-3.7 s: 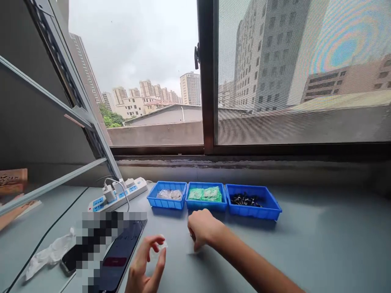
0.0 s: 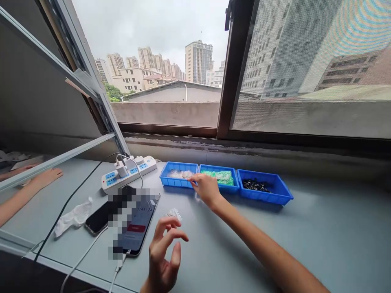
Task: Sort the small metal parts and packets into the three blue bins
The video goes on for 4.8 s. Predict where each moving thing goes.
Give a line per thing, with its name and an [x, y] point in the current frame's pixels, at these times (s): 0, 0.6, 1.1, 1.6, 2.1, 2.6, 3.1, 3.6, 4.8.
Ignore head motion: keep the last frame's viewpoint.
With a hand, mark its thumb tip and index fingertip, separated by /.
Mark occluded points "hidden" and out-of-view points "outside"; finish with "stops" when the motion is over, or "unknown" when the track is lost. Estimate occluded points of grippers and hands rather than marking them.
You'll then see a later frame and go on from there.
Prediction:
small clear packet of metal parts: [174, 215] [174, 215] [179, 219] [184, 223] [199, 229] [193, 228] [189, 232] [173, 172] hidden
left hand: [172, 240]/[186, 245] [167, 243]/[182, 248] [179, 233]/[187, 241] [176, 229]/[181, 229] [191, 229]/[188, 229] [183, 226]/[187, 225] [169, 226]/[181, 226] [175, 229]/[182, 226] [189, 235]/[193, 243]
right hand: [192, 183]/[186, 183] [186, 191]/[182, 185] [179, 224]/[174, 214] [186, 234]/[179, 220] [197, 240]/[189, 232] [199, 228]/[198, 241] [189, 236]/[185, 231] [176, 173]/[173, 170] [251, 231]/[242, 225]

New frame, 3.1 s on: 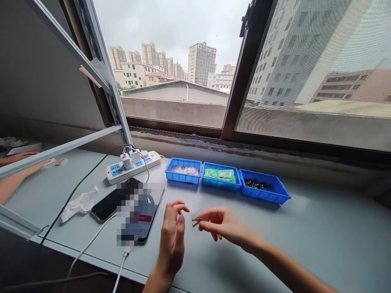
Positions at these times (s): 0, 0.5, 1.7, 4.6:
small clear packet of metal parts: [197, 221] [180, 167] hidden hidden
left hand: [179, 214]/[189, 216] [184, 217]/[190, 215] [197, 223]/[200, 232] [242, 224]/[237, 212]
right hand: [196, 224]/[192, 221] [182, 168]/[179, 164] [252, 225]/[243, 220] [248, 217]/[239, 218]

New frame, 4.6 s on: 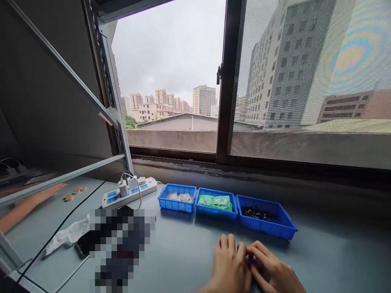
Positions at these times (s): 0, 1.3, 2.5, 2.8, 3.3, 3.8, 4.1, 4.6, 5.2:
large blue plastic bin: [265, 217] [286, 245] [282, 264] [284, 265] [274, 254] [276, 247] [277, 244] [273, 245] [271, 244]
pile of black screws: [255, 213] [277, 235] [272, 256] [274, 257] [264, 245] [268, 244] [269, 241] [258, 245] [260, 249]
left hand: [246, 269]/[240, 251] [254, 257]/[259, 259] [264, 282]/[259, 285] outside/[259, 292] [263, 283]/[264, 292] [251, 286]/[266, 290] [249, 280]/[272, 274] [256, 286]/[269, 283] [259, 268]/[243, 230]
right hand: [250, 258]/[241, 260] [275, 264]/[259, 259] [286, 252]/[313, 278] [292, 251]/[316, 273] [301, 260]/[301, 262] [290, 260]/[293, 244] [283, 258]/[296, 230] [280, 261]/[293, 231] [278, 267]/[277, 237]

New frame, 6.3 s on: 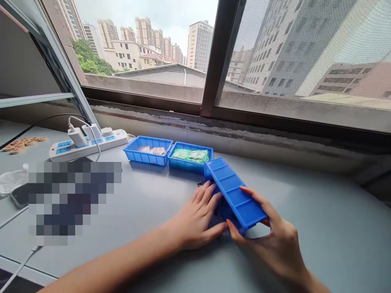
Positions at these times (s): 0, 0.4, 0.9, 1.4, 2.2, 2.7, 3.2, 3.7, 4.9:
large blue plastic bin: [235, 196] [237, 195] [238, 193] [240, 192] [254, 180] [255, 181] [244, 172] stops
small blue plastic bin: [191, 159] [191, 159] [191, 159] [191, 159] [191, 159] [188, 158] [189, 169] [188, 158] [216, 201]
pile of black screws: [205, 186] [217, 210] stops
bunch of green packets: [191, 155] [191, 155] [191, 155] [191, 155] [191, 155] [188, 154] [190, 165] [189, 157] [211, 202]
left hand: [228, 228]/[225, 194] [227, 238]/[222, 193] [223, 230]/[204, 184] [223, 225]/[213, 187] [204, 186]/[205, 182] [199, 175]/[200, 171] [191, 178]/[200, 175] [192, 170]/[197, 171] [184, 222]/[177, 220]
right hand: [233, 215]/[241, 190] [234, 213]/[241, 189] [240, 212]/[241, 192] [243, 210]/[245, 192] [281, 168]/[269, 172] [255, 180]/[253, 183] [255, 182]/[242, 176] [243, 189]/[236, 174] [230, 210]/[230, 206]

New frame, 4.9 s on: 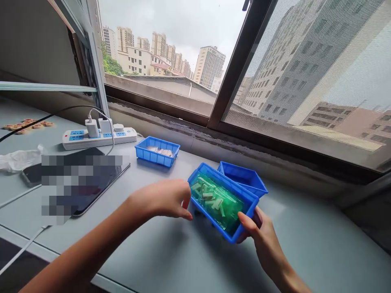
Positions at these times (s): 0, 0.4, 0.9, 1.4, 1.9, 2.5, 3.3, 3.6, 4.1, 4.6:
small blue plastic bin: [221, 202] [242, 191] [218, 206] [217, 201] [216, 197] [231, 189] [217, 186] [198, 156] [198, 164] [196, 167]
bunch of green packets: [217, 201] [236, 190] [213, 206] [194, 225] [189, 226] stops
bunch of clear packets: [160, 151] [160, 151] [160, 151] [160, 151] [160, 151] [160, 151] [160, 151] [160, 151] [160, 151] [156, 160]
left hand: [188, 219]/[182, 216] [199, 225]/[206, 226] [189, 176]/[184, 174] [202, 196]/[198, 203] [193, 209]/[192, 207] [200, 204]/[198, 204] [210, 195]/[222, 203] [193, 166]/[200, 171] [197, 171]/[201, 174] [175, 156]/[169, 155]
right hand: [233, 210]/[231, 210] [254, 202]/[250, 205] [224, 222]/[228, 205] [217, 231]/[228, 200] [219, 229]/[230, 202] [230, 217]/[248, 198] [252, 189]/[237, 180] [241, 195]/[235, 186] [238, 196]/[231, 186] [233, 200]/[228, 187]

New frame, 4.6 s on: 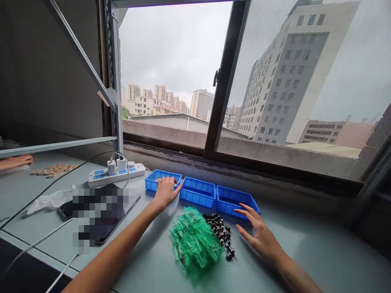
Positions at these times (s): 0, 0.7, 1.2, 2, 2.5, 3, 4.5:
small blue plastic bin: [162, 181] [155, 203] [157, 211] [145, 200] [168, 181] [179, 177] [168, 181]
bunch of clear packets: [167, 190] [159, 204] [173, 212] [146, 215] [161, 219] stops
left hand: [181, 185]/[176, 184] [169, 217]/[170, 221] [181, 235]/[184, 241] [165, 253]/[155, 211] [156, 235]/[152, 207] [162, 222]/[170, 211] [173, 186]/[177, 179]
right hand: [237, 224]/[231, 212] [235, 221]/[233, 215] [177, 214]/[178, 214] [161, 222]/[168, 197] [177, 203]/[180, 180] [186, 196]/[187, 173] [230, 206]/[219, 197]

